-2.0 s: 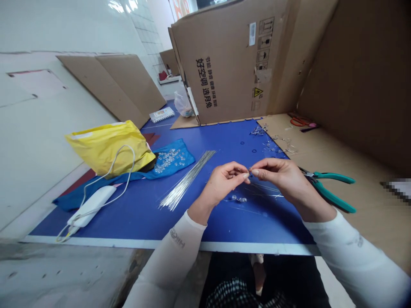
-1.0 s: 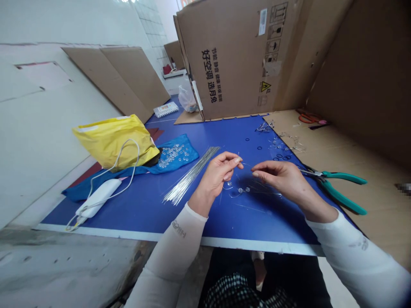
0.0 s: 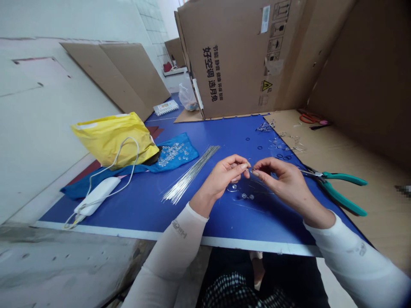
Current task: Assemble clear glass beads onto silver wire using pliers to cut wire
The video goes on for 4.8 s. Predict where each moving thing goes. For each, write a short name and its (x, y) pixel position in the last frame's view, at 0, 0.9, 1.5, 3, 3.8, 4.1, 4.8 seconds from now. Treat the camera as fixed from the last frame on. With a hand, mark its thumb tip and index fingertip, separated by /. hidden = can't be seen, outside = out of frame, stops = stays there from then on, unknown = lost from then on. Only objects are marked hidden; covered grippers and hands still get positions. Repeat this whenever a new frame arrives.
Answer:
silver wire with clear beads: (244, 186) (245, 190) (247, 195) stops
left hand: (250, 164)/(249, 166) (255, 171)/(251, 170) (257, 170)/(250, 169) (257, 168)/(252, 172) (257, 172)/(253, 177) stops

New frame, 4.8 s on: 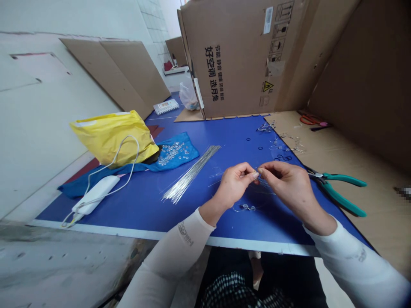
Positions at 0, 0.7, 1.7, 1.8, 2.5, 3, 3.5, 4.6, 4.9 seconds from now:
green-handled long-nose pliers: (330, 184) (330, 184) (330, 184) (330, 184) (330, 184) (330, 184) (330, 184) (332, 189) (304, 204)
left hand: (261, 174)/(256, 178) (258, 167)/(254, 173) (257, 168)/(253, 173) (257, 167)/(252, 173) (254, 166)/(249, 173) (259, 165)/(252, 171) (254, 163)/(249, 168) stops
right hand: (260, 169)/(257, 175) (260, 169)/(260, 171) (257, 177)/(258, 174) (257, 177)/(257, 175) (260, 176)/(254, 172) (260, 174)/(253, 171) (280, 170)/(278, 166) (319, 196)/(318, 187) (293, 207)/(289, 205)

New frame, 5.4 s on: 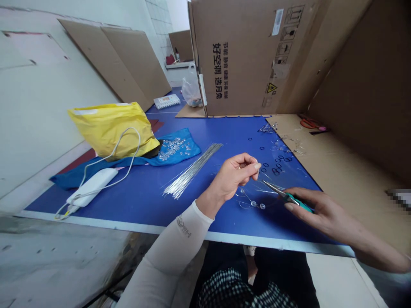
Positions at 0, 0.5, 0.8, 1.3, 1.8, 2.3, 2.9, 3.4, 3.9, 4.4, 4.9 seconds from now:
green-handled long-nose pliers: (293, 200) (292, 196) (293, 196) (294, 196) (294, 197) (294, 197) (300, 196) (305, 195) (306, 193) (300, 205) (308, 202)
silver wire with clear beads: (254, 193) (253, 193) (253, 192) (252, 191) (253, 192) (252, 192) (251, 196) (248, 200) (247, 203) (249, 216) (252, 197)
left hand: (264, 165)/(255, 167) (263, 167)/(256, 169) (264, 167)/(257, 170) (267, 167)/(257, 170) (269, 168)/(258, 171) (269, 168)/(259, 171) (270, 173)/(259, 179) (270, 181)/(259, 185) (274, 187)/(261, 192) (275, 210)/(263, 210) (271, 182)/(261, 185)
right hand: (285, 205)/(281, 204) (280, 201)/(277, 197) (283, 201)/(280, 196) (284, 201)/(280, 196) (283, 200)/(282, 198) (283, 200)/(282, 199) (292, 202)/(288, 195) (306, 201)/(311, 197) (336, 193)/(303, 186) (329, 209)/(299, 208) unknown

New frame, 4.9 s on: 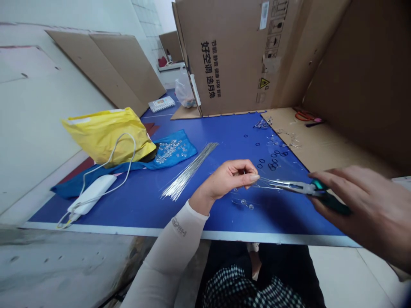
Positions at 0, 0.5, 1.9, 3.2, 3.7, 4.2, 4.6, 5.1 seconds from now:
green-handled long-nose pliers: (299, 195) (306, 192) (297, 186) (316, 181) (303, 186) (302, 189) (302, 192) (299, 194)
silver wire with clear beads: (245, 194) (251, 187) (247, 185) (251, 187) (250, 190) stops
left hand: (262, 178)/(253, 181) (266, 171)/(255, 176) (262, 167)/(252, 173) (258, 164)/(251, 171) (262, 170)/(253, 176) (265, 172)/(254, 177) (264, 172)/(254, 177) (262, 172)/(253, 176)

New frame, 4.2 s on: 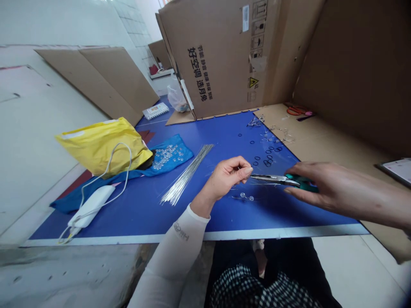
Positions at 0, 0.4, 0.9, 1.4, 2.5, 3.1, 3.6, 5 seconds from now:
green-handled long-nose pliers: (295, 183) (295, 185) (293, 188) (292, 183) (287, 184) (285, 186) (285, 187) (275, 186)
left hand: (257, 169)/(248, 175) (256, 170)/(248, 175) (253, 169)/(247, 174) (249, 165)/(244, 172) (251, 168)/(244, 174) (249, 170)/(244, 173) (248, 168)/(243, 173) (242, 158)/(237, 165)

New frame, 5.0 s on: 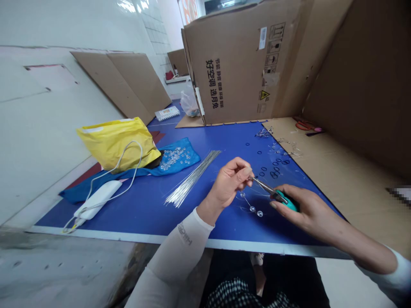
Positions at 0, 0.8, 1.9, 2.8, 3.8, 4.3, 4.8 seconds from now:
green-handled long-nose pliers: (283, 198) (278, 198) (292, 195) (300, 195) stops
left hand: (254, 167)/(247, 174) (251, 165)/(245, 172) (253, 167)/(253, 172) (258, 176)/(258, 176) (260, 170)/(256, 173) stops
right hand: (271, 203)/(273, 204) (266, 200)/(267, 203) (278, 198)/(279, 194) (287, 201)/(292, 198) (285, 201)/(291, 201) (283, 198)/(290, 196) (281, 198)/(291, 199)

